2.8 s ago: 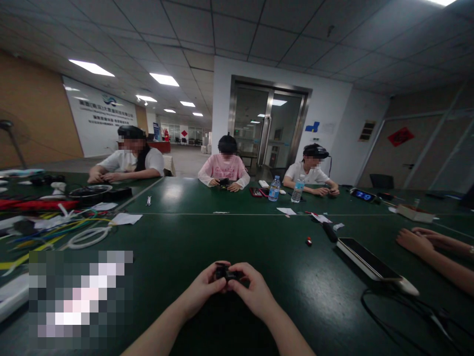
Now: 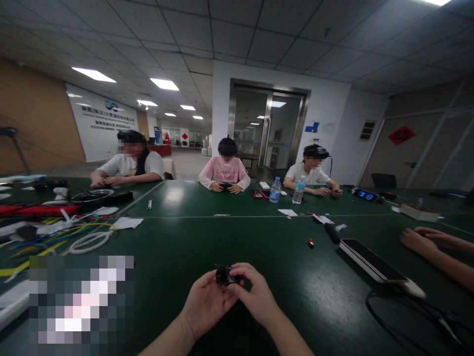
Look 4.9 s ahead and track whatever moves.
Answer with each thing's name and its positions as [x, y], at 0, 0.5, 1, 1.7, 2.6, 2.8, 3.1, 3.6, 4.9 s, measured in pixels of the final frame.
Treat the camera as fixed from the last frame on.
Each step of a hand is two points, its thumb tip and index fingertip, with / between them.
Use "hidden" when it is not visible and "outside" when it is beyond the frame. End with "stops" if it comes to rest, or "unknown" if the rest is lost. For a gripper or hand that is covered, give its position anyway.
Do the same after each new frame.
tiny silver metal piece: hidden hidden hidden hidden hidden [237, 270] [245, 265] [258, 257] [251, 263]
left hand: [221, 271]/[231, 270] [227, 291]/[234, 264] [229, 294]/[235, 263] [227, 292]/[232, 260] [224, 284]/[231, 260] [223, 283]/[230, 260] [222, 281]/[229, 260] [227, 284]/[230, 264] [230, 286]/[231, 265]
right hand: [233, 288]/[229, 277] [233, 288]/[229, 278] [233, 290]/[228, 279] [233, 288]/[229, 277] [233, 285]/[229, 276] [237, 277]/[235, 270] [245, 270]/[243, 262] [259, 259]/[257, 254] [250, 266]/[249, 257]

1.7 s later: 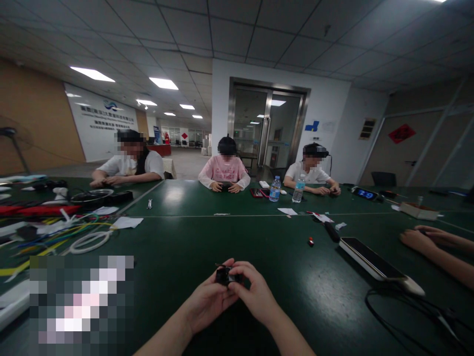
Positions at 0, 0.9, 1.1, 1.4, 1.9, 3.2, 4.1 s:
tiny silver metal piece: hidden hidden [237, 269] [245, 264] [258, 256] [251, 261] hidden
left hand: [227, 291]/[232, 259] [224, 283]/[230, 259] [222, 282]/[230, 258] [222, 280]/[229, 259] [226, 282]/[229, 263] [230, 285]/[231, 263] [232, 289]/[235, 270]
right hand: [233, 286]/[229, 276] [233, 284]/[229, 275] [237, 276]/[235, 268] [245, 268]/[243, 261] [258, 258]/[257, 253] [250, 264]/[248, 256] [232, 286]/[228, 277]

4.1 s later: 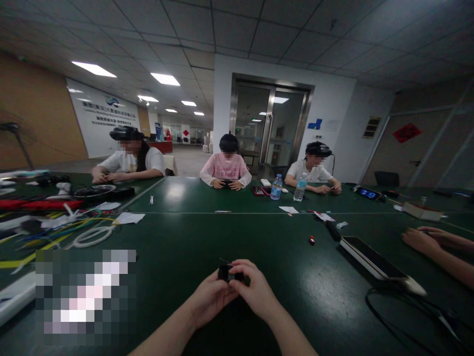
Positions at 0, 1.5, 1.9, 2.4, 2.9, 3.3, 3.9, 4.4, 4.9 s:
left hand: [233, 286]/[236, 267] [221, 263]/[233, 263] [221, 264]/[233, 263] [219, 263]/[233, 263] [219, 261]/[234, 262] [217, 260]/[234, 260] [217, 259]/[231, 255] stops
right hand: [233, 283]/[229, 274] [232, 278]/[228, 268] [232, 278]/[227, 269] [235, 280]/[232, 261] stops

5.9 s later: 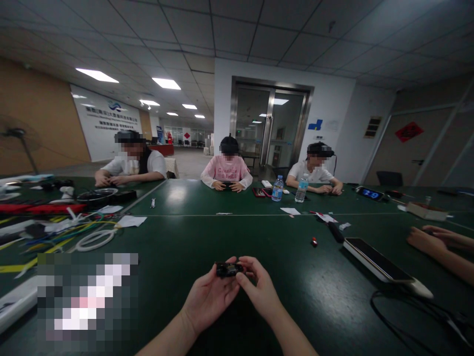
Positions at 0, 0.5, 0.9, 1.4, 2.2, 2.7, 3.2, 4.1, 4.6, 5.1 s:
right hand: [237, 276]/[237, 261] [236, 280]/[230, 270] [236, 282]/[230, 271] [235, 282]/[230, 272] [236, 278]/[232, 268] [236, 277]/[233, 269] [236, 281]/[233, 271] [236, 282]/[232, 274] [235, 282]/[231, 273] [240, 273]/[237, 266]

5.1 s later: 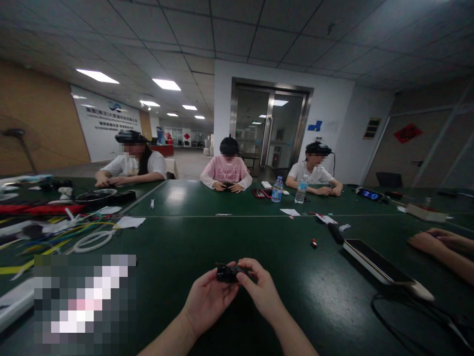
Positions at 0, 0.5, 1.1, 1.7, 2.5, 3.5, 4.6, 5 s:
small black plastic device: [227, 274] [226, 272] [227, 272] [226, 271] [227, 273] [230, 279] [227, 289] [226, 290]
tiny silver metal piece: hidden [247, 262] [257, 259] [257, 259] [243, 268] hidden hidden hidden
left hand: [222, 269]/[233, 265] [219, 267]/[231, 262] [218, 266]/[232, 263] [218, 266]/[232, 262] [219, 267]/[231, 262] [224, 271]/[233, 271] [223, 298]/[227, 280] [220, 299]/[226, 282]
right hand: [239, 275]/[236, 268] [248, 265]/[247, 257] [259, 259]/[257, 254] [258, 260]/[257, 254] [243, 270]/[241, 264] [235, 291]/[228, 279] [232, 302]/[229, 280] [231, 298]/[229, 284]

